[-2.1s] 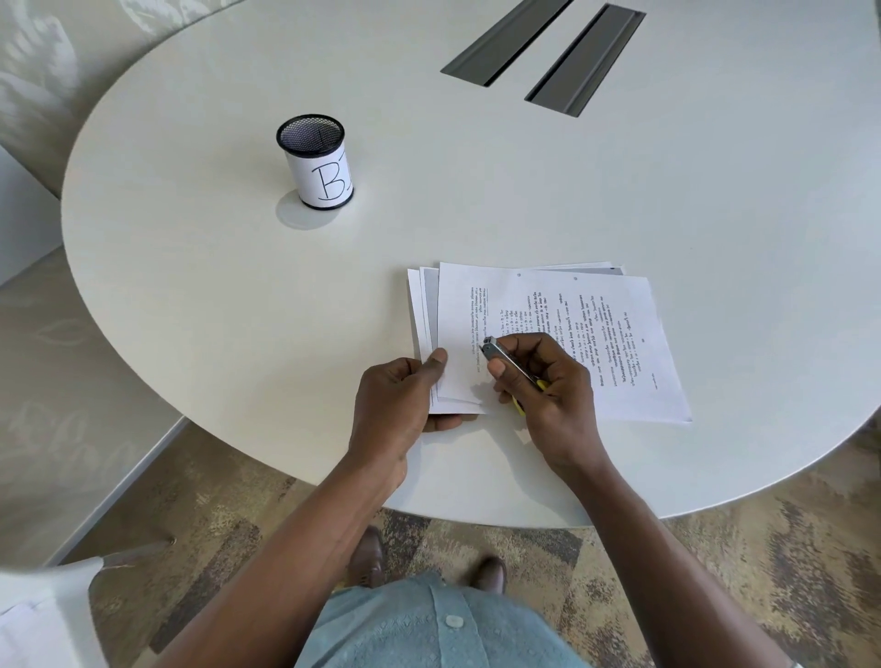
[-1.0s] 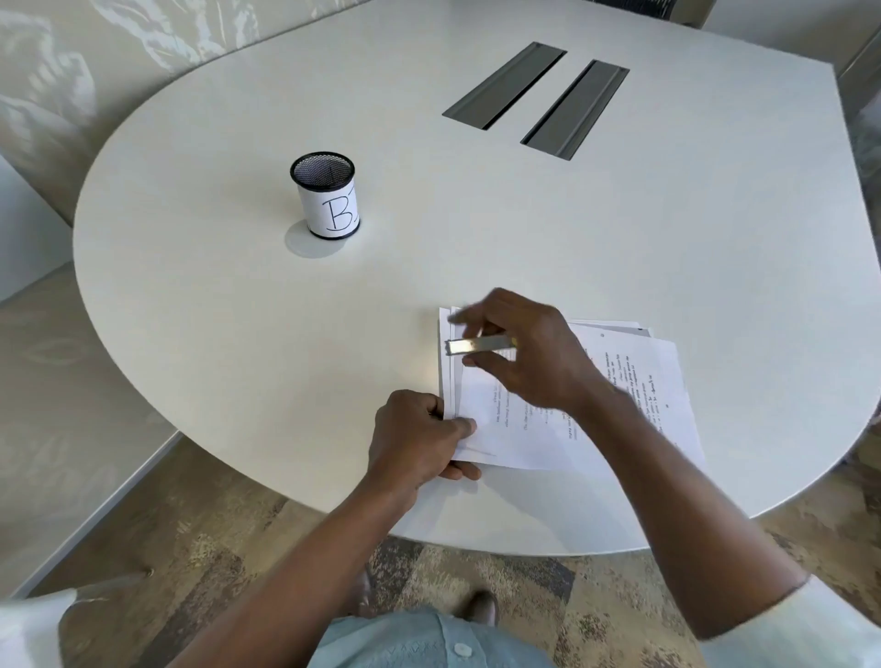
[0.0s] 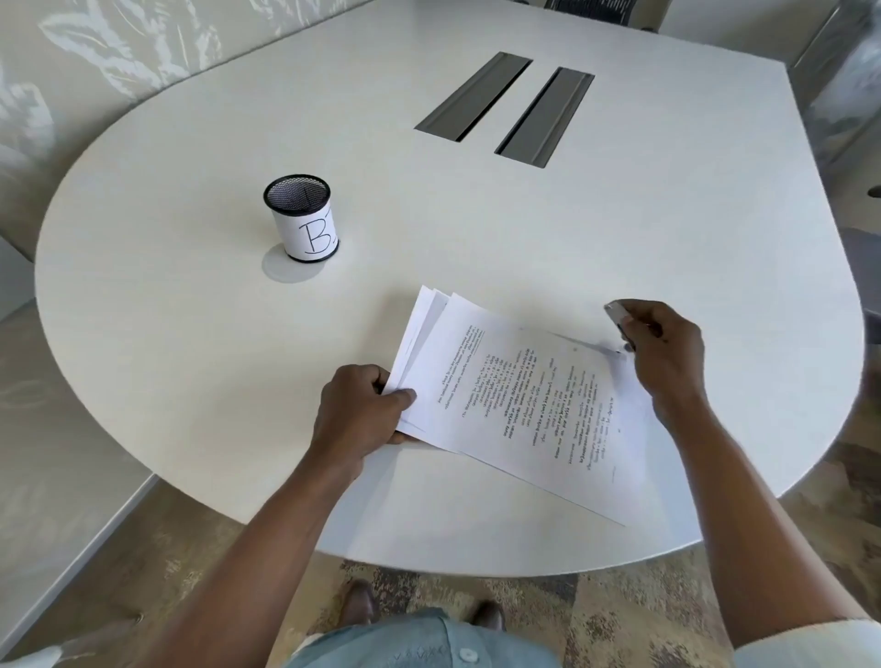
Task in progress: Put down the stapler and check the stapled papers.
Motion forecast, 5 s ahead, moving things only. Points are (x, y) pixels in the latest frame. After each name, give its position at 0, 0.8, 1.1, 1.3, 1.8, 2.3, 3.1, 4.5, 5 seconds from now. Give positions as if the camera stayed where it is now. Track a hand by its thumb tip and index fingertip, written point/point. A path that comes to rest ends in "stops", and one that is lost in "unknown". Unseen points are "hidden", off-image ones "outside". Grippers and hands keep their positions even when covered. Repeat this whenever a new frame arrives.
stack of printed white papers: (520, 399) (521, 416) (513, 411) (512, 381) (508, 276) (509, 258) (513, 261) (502, 258) (505, 245)
silver and yellow stapler: (621, 318) (681, 360) (737, 391) stops
left hand: (408, 395)/(398, 403) (396, 397)/(384, 400) (399, 368)/(385, 372) (413, 327)/(391, 326) (446, 257)/(428, 255) (450, 284)/(440, 257) (447, 310)/(443, 284) (437, 323)/(431, 300) (436, 314)/(436, 285)
right hand: (623, 311)/(618, 304) (658, 365)/(669, 345) (611, 336)/(647, 307) (547, 331)/(576, 290) (566, 286)/(568, 258) (542, 285)/(551, 259) (521, 322)/(530, 297) (510, 336)/(517, 313) (532, 302)/(534, 284)

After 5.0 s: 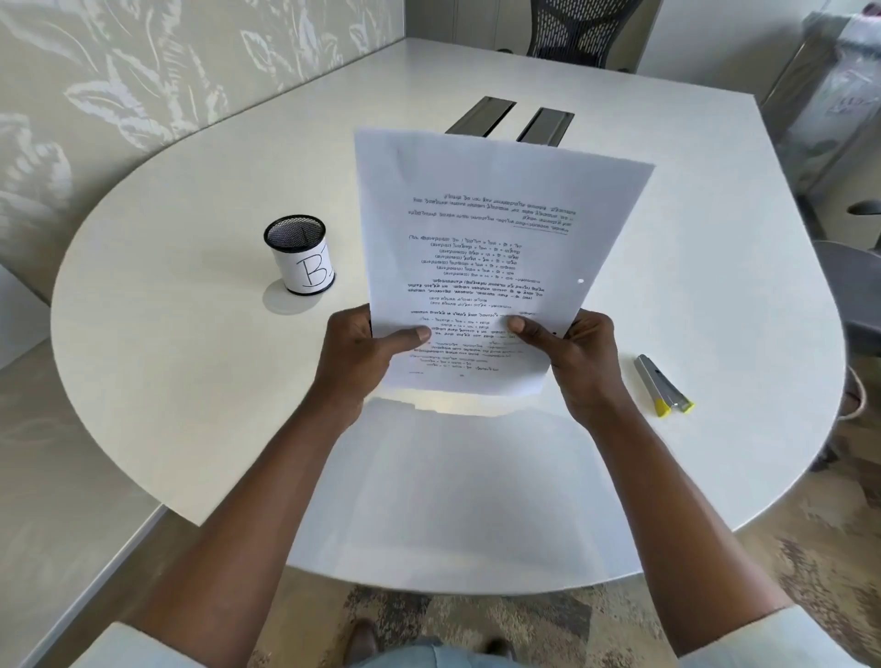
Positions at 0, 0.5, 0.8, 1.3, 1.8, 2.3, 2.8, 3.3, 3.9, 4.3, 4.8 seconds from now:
stack of printed white papers: (485, 273) (480, 275) (477, 293) (487, 291) (483, 377) (472, 414) (473, 419) (474, 420) (477, 423) (475, 427) (473, 431)
silver and yellow stapler: (661, 386) (661, 386) (661, 386) (661, 386) (661, 386) (654, 378) (651, 375) (603, 315) (489, 248) (444, 251) (428, 257)
left hand: (424, 338)/(423, 312) (431, 326)/(432, 308) (429, 352)/(430, 334) (434, 360)/(435, 336) (423, 326)/(426, 340) (416, 354)/(417, 360) (419, 358)/(417, 367) (422, 358)/(415, 371) (421, 360)/(413, 380) (423, 363)/(406, 388) (423, 365)/(406, 388)
right hand: (513, 325)/(514, 308) (505, 324)/(507, 315) (493, 349)/(500, 334) (502, 350)/(507, 339) (503, 424)/(505, 410) (588, 364)/(601, 363) (646, 400)/(669, 382) (619, 313)/(597, 320) (478, 282)/(485, 242) (442, 294)/(447, 244) (423, 302)/(427, 250)

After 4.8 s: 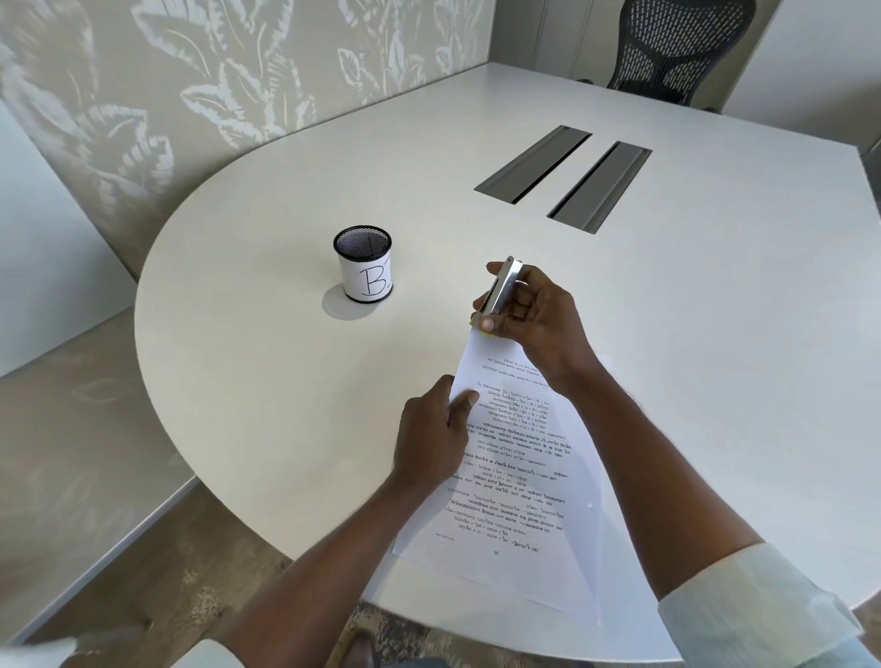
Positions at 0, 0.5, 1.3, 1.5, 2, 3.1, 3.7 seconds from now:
stack of printed white papers: (512, 468) (512, 470) (514, 460) (516, 458) (517, 459) (508, 438) (507, 426)
silver and yellow stapler: (498, 291) (497, 292) (640, 360) (665, 404) (670, 429) (677, 442) (677, 442)
left hand: (469, 391)/(449, 412) (469, 388)/(451, 410) (467, 389)/(450, 412) (467, 389)/(459, 399) (468, 389)/(457, 405) (477, 376)/(446, 348) (505, 423)/(476, 365)
right hand: (480, 328)/(490, 277) (476, 328)/(487, 274) (625, 377)/(639, 367) (657, 416)/(673, 408) (662, 442)/(686, 440) (508, 415)/(534, 388) (505, 402)/(529, 378)

